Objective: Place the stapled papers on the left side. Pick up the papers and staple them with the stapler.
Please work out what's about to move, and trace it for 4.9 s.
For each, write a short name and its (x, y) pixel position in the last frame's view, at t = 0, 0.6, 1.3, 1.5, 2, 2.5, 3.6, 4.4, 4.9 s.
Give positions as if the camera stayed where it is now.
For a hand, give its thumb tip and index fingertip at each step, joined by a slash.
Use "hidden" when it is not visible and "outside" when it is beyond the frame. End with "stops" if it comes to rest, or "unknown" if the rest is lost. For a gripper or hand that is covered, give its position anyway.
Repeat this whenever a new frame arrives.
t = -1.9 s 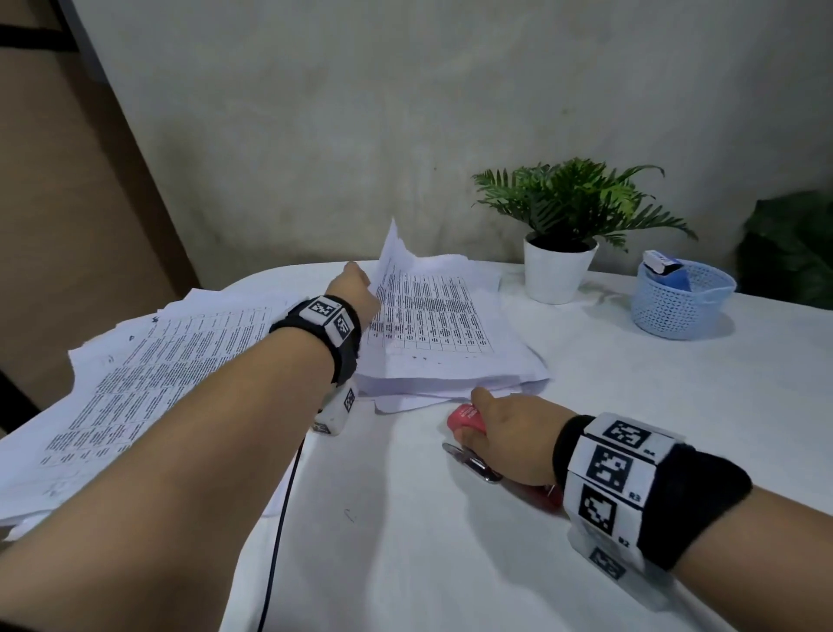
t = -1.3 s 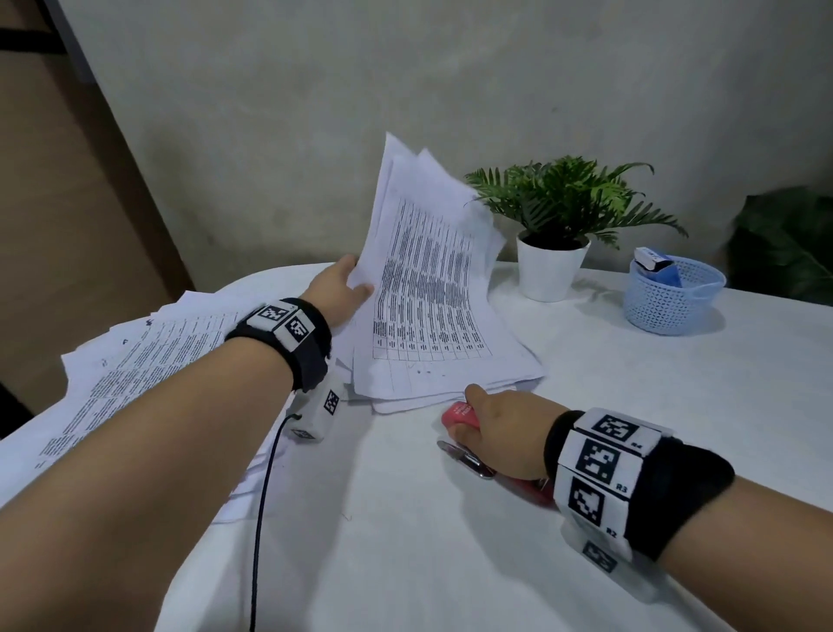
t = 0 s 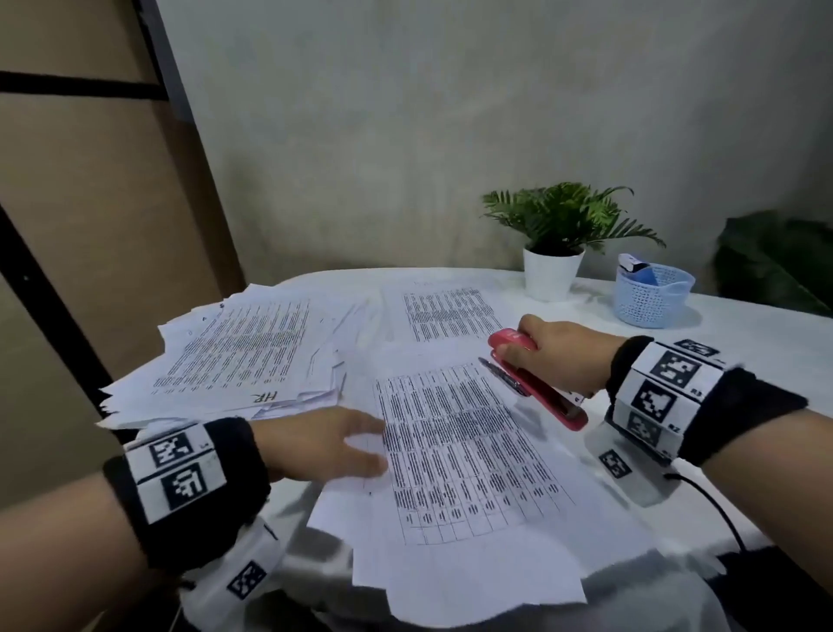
red stapler: (531, 377) (505, 383) (493, 395) (493, 399) (473, 368) (489, 398) (485, 383) (483, 373) (472, 392)
set of printed papers: (458, 456) (468, 473) (476, 490) (472, 483) (468, 478) (469, 485) (470, 482) (470, 479) (474, 494)
left hand: (389, 460)/(391, 418) (426, 410)/(419, 378) (451, 434)/(445, 373) (449, 436)/(446, 372) (450, 439)/(449, 374) (448, 439)/(452, 377) (449, 436)/(455, 376) (436, 418)/(444, 374) (421, 421)/(420, 378)
right hand: (496, 342)/(520, 347) (477, 355)/(494, 348) (465, 364)/(474, 366) (471, 366)/(476, 362) (465, 362)/(472, 352) (464, 374)/(468, 364) (462, 360)/(466, 353) (456, 339)/(475, 350) (449, 362)/(459, 366)

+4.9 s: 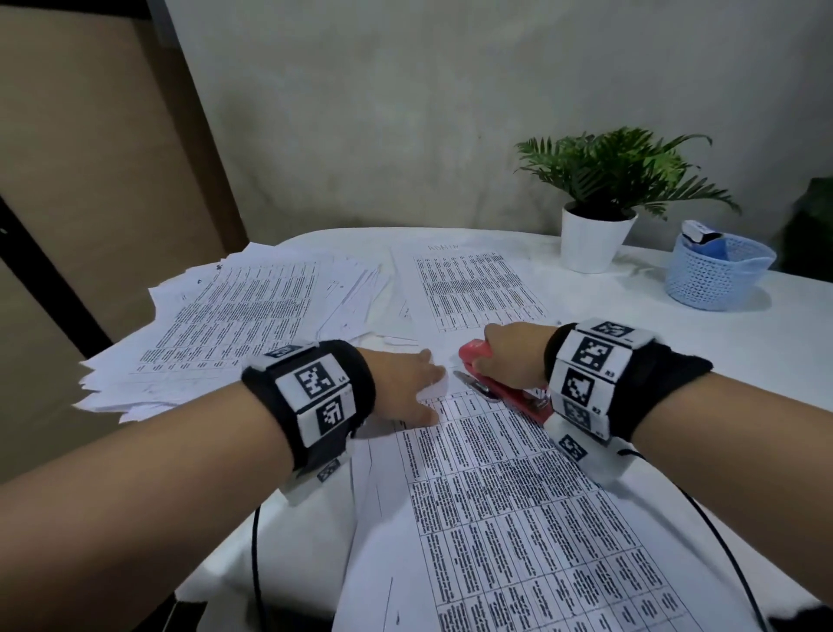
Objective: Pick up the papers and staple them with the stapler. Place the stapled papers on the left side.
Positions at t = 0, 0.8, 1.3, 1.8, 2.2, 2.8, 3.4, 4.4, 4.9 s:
red stapler: (502, 384) (471, 360) (487, 390) (454, 354) (480, 372) (494, 369) (535, 408) (558, 380) (544, 395)
set of printed papers: (501, 502) (501, 495) (504, 497) (509, 494) (504, 491) (502, 484) (516, 511) (270, 273) (251, 310)
left hand: (442, 416)/(441, 363) (435, 429)/(448, 369) (433, 429)/(448, 376) (433, 428)/(446, 370) (432, 428)/(447, 373) (433, 431)/(448, 370) (378, 372)/(337, 396) (195, 270)/(182, 277) (182, 273)/(172, 276)
right hand: (477, 349)/(487, 351) (459, 352)/(466, 334) (467, 359)/(473, 350) (461, 368)/(463, 353) (450, 343)/(463, 342) (462, 329)/(485, 333) (506, 362)/(516, 362) (519, 340)/(551, 334) (513, 355)/(532, 358)

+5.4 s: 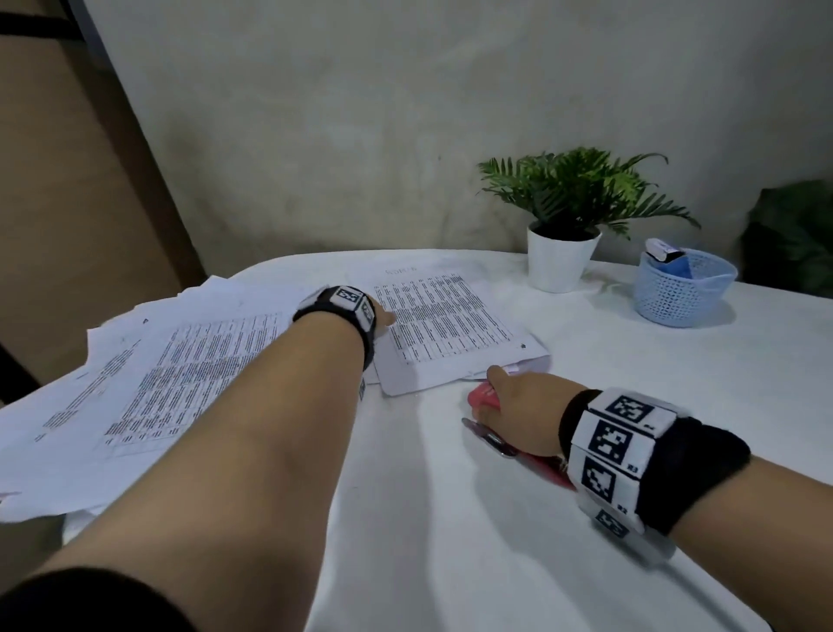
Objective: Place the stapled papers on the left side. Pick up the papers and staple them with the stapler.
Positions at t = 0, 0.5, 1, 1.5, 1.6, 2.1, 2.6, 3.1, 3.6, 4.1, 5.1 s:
red stapler: (505, 437) (499, 431) (555, 387) (532, 423) (522, 428) (492, 414) (486, 413) (463, 387) (457, 379) (468, 399) (481, 394)
set of printed papers marked ADMIN: (442, 318) (452, 317) (400, 327) (494, 567) (496, 567) (488, 530) stops
left hand: (395, 314)/(366, 317) (384, 302)/(376, 300) (322, 293)/(345, 264) (367, 560)/(372, 535) (383, 487)/(383, 472) (448, 443)/(428, 395) (443, 467)/(432, 395) (440, 465)/(434, 394) (439, 466)/(436, 387) (438, 465)/(437, 386) (437, 468)/(446, 394)
right hand: (477, 401)/(493, 383) (477, 401)/(493, 389) (501, 338)/(521, 338) (490, 390)/(509, 375) (483, 393)/(500, 373) (460, 381)/(471, 377) (473, 411)/(461, 381) (456, 374)/(463, 378) (458, 378)/(460, 357) (458, 396)/(460, 374) (450, 351)/(471, 372)

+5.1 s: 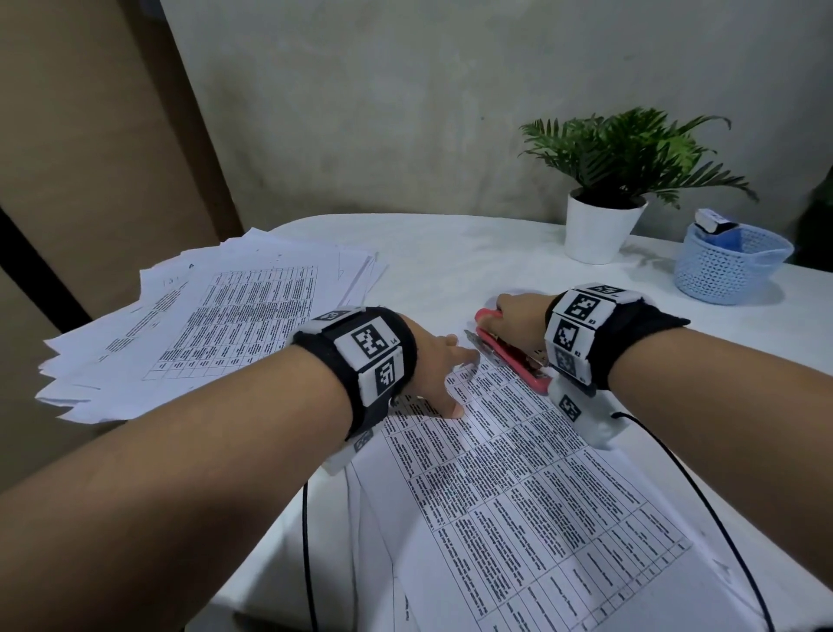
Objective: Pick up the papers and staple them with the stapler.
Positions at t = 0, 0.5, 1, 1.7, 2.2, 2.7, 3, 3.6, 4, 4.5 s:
red stapler: (509, 353) (502, 365) (483, 389) (447, 350) (441, 348) (438, 343) (464, 368) (477, 365) (529, 402) (529, 402)
set of printed papers marked ADMIN: (510, 480) (502, 492) (495, 508) (503, 495) (501, 492) (503, 494) (500, 498) (501, 494) (498, 495) (530, 573)
left hand: (463, 416)/(475, 351) (422, 384)/(428, 348) (412, 424)/(416, 356) (408, 424)/(424, 367) (403, 431)/(422, 365) (403, 432)/(415, 373) (404, 431)/(421, 365) (404, 431)/(432, 364) (396, 352)/(353, 338) (408, 418)/(376, 436)
right hand: (482, 309)/(501, 331) (470, 327)/(490, 325) (461, 356)/(467, 357) (448, 352)/(447, 334) (439, 343)/(443, 326) (454, 360)/(451, 344) (445, 341)/(452, 328) (444, 325)/(468, 329) (490, 365)/(508, 359) (491, 354)/(509, 352)

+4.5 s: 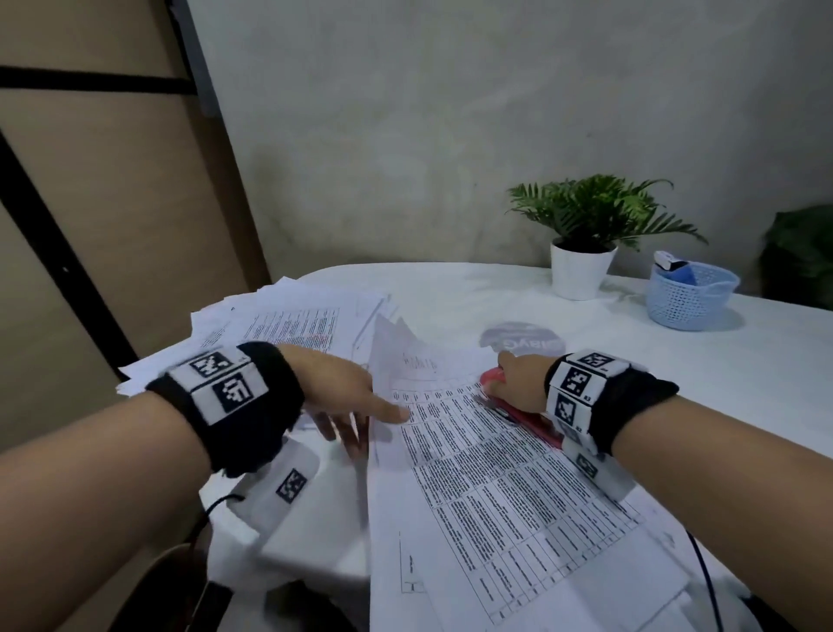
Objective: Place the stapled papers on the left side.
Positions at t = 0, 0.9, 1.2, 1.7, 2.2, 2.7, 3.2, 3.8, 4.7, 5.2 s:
red stapler: (518, 412) (573, 385) (585, 386) (575, 395) (570, 394) (532, 402) (527, 405) stops
set of printed papers marked ADMIN: (492, 480) (272, 277) (287, 310) (308, 331) stops
left hand: (414, 414)/(390, 434) (172, 247)/(186, 260) (214, 288)/(218, 297) (357, 355)/(357, 354) (356, 388)/(370, 397) (399, 433)/(409, 435) (389, 403)/(400, 408) (430, 383)/(436, 388) (427, 375)/(435, 382) (429, 352)/(445, 355)
right hand: (484, 370)/(500, 371) (541, 349)/(566, 351) (555, 351)/(580, 357) (538, 362)/(560, 354) (535, 361)/(555, 349) (497, 374)/(518, 374) (493, 377)/(515, 377) (492, 372)/(506, 363) stops

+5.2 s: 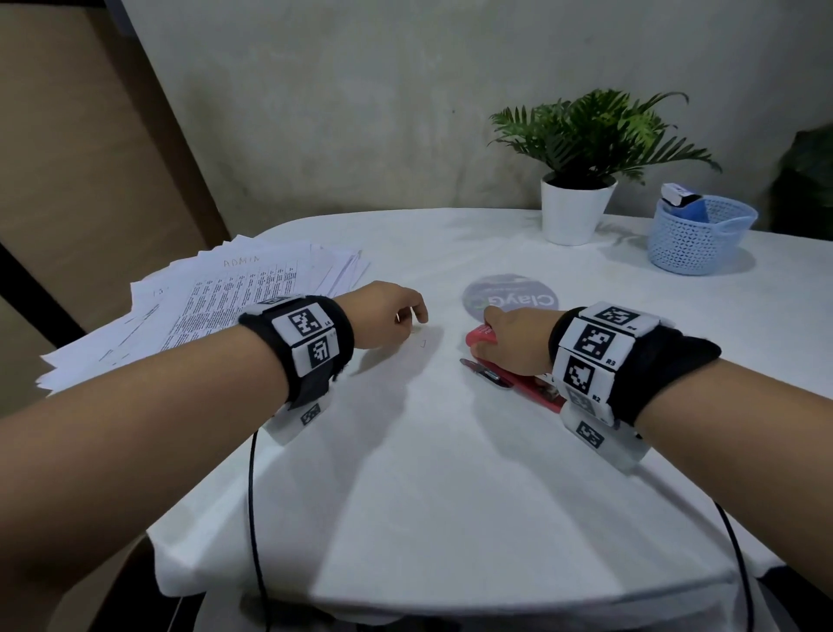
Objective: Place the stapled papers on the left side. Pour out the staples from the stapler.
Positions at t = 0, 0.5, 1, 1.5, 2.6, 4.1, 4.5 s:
red stapler: (510, 374) (506, 373) (506, 372) (507, 343) (10, 543) (42, 557) (38, 554)
left hand: (404, 318)/(423, 319) (418, 334)/(425, 339) (414, 337)/(419, 347) (351, 270)/(352, 267) outside/(0, 562) (31, 578)/(38, 572) (37, 569)/(37, 555)
right hand: (475, 333)/(490, 318) (477, 332)/(489, 320) (476, 334)/(489, 318) (474, 306)/(493, 316) outside/(28, 485) (31, 562)/(51, 538) (27, 557)/(50, 533)

